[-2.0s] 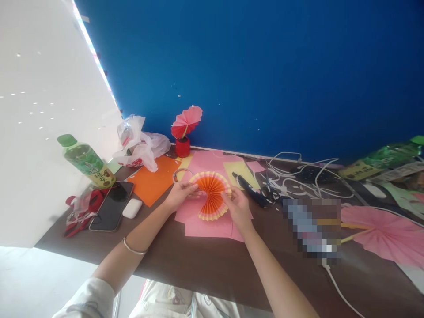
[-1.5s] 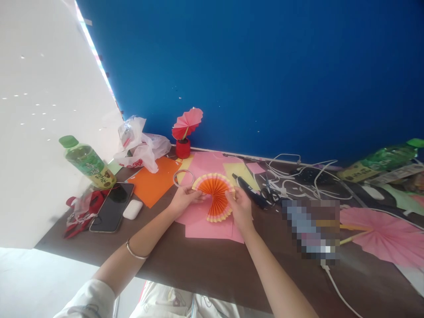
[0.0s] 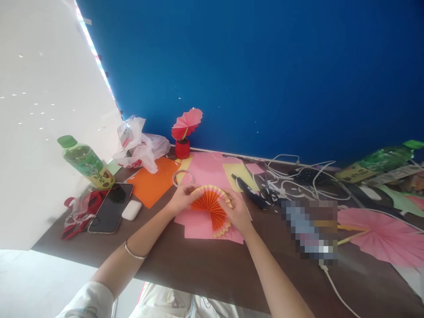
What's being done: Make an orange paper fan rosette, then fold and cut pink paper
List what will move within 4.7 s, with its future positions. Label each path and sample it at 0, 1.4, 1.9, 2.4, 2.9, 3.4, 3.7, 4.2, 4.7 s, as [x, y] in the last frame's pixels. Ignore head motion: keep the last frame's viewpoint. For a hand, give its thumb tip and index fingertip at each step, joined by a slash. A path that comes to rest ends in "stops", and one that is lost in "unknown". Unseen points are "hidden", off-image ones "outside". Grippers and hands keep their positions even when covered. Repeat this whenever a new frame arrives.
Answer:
orange paper fan rosette: [211, 208] [214, 214] [212, 210] [211, 208] [208, 196] [207, 197] [206, 196] [205, 191] [200, 187]
left hand: [201, 190]/[203, 189] [206, 200]/[208, 198] [203, 195]/[202, 194] unknown
right hand: [219, 198]/[219, 190] [220, 196]/[219, 195] [216, 199]/[215, 197] [218, 197]/[217, 192] [221, 193]/[222, 188] [220, 195]/[226, 187] [223, 195]/[226, 192] [224, 197]/[219, 197] [218, 203]/[208, 201]

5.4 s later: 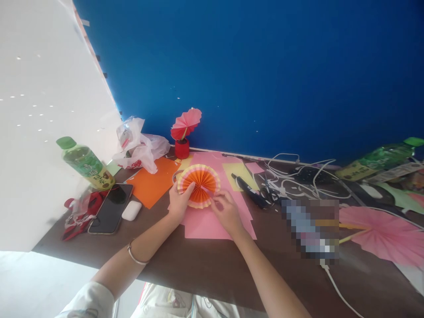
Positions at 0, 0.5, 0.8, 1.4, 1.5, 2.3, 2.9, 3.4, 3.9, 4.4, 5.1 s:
orange paper fan rosette: [199, 185] [204, 189] [203, 190] [209, 181] [209, 182] [224, 176] [168, 186] [158, 184] [155, 186] stops
pink paper sheet: [209, 160] [209, 160] [209, 160] [209, 160] [209, 160] [209, 160] [209, 160] [209, 160] [208, 163] [229, 198] [222, 186]
left hand: [193, 183]/[191, 181] [196, 185]/[192, 180] [192, 184]/[188, 177] [182, 181]/[182, 177] [182, 181]/[182, 178] [178, 189]/[178, 188] [160, 185]/[153, 177] [155, 194]/[152, 182] [184, 225]/[194, 211] [189, 202]/[193, 187] [198, 206]/[194, 209]
right hand: [212, 200]/[210, 202] [222, 200]/[217, 202] [220, 200]/[219, 202] [221, 196]/[222, 203] [222, 196]/[223, 204] [234, 194]/[233, 203] [226, 200]/[224, 204] [253, 191]/[247, 184] [207, 174]/[203, 170] [247, 214]/[232, 215] [236, 205]/[234, 206]

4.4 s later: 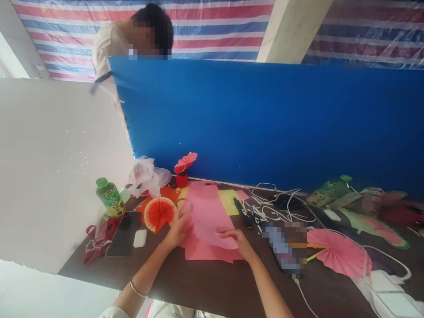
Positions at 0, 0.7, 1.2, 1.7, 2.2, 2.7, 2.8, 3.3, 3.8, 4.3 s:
pink paper sheet: [211, 224] [210, 215] stops
left hand: [188, 227]/[191, 214] [195, 230]/[192, 233] [192, 226]/[193, 229] [196, 232]/[200, 226] [197, 232]/[202, 226] [195, 232]/[202, 225] [195, 233]/[202, 225] [196, 232]/[202, 225] [196, 232]/[202, 225] [199, 235]/[202, 225]
right hand: [231, 236]/[221, 238] [225, 229]/[224, 230] [222, 230]/[221, 225] [219, 231]/[217, 227] stops

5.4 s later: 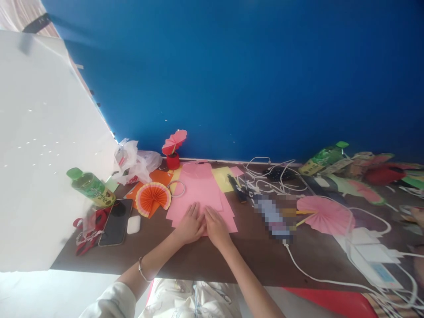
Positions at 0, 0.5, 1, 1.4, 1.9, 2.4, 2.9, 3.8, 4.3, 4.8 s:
pink paper sheet: [202, 198] [203, 200] [202, 199] [201, 198] [201, 202] [202, 206] [205, 209] [211, 215] [209, 217] [206, 213]
left hand: [204, 225]/[205, 209] [201, 222]/[202, 209] [195, 217]/[197, 208] [196, 211]/[198, 210] [194, 209]/[198, 209] [178, 196]/[183, 196] [194, 208]/[197, 208] [208, 207]/[209, 204] [194, 203]/[196, 206] [193, 202]/[194, 203]
right hand: [209, 217]/[203, 207] [220, 222]/[217, 210] [212, 214]/[205, 211] [208, 209]/[205, 212] [206, 211]/[208, 214] [224, 208]/[221, 205] [214, 210]/[207, 208] [229, 211]/[221, 207] [227, 216]/[230, 226] [225, 215]/[223, 218]

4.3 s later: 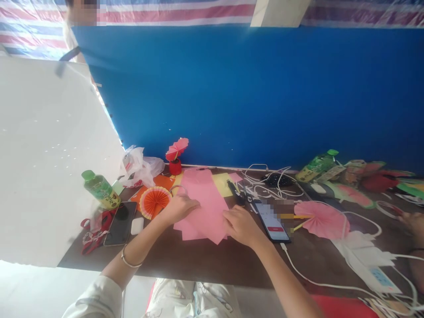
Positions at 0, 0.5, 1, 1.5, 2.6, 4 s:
pink paper sheet: [209, 217] [206, 214] [199, 209] [203, 202] [204, 227] [208, 225]
left hand: [195, 204]/[197, 207] [194, 203]/[194, 204] [182, 191]/[184, 194] [196, 207]/[195, 187] unknown
right hand: [226, 217]/[228, 226] [224, 214]/[221, 218] [225, 217]/[221, 216] [212, 210]/[215, 218] [219, 214]/[222, 217] [211, 205]/[209, 207]

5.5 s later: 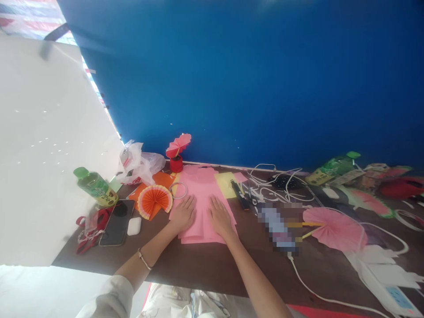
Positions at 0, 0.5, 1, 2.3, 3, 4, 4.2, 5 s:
pink paper sheet: [202, 216] [203, 216] [202, 216] [204, 217] [204, 207] stops
left hand: [194, 209]/[196, 198] [195, 211]/[198, 201] [190, 211]/[191, 199] [205, 220]/[203, 214] [194, 212]/[196, 214] [200, 222]/[205, 211] [203, 225]/[204, 211] [205, 227]/[203, 209]
right hand: [209, 209]/[209, 197] [211, 213]/[209, 200] [215, 211]/[214, 198] [224, 204]/[216, 203] [212, 213]/[212, 216] [214, 205]/[215, 208] stops

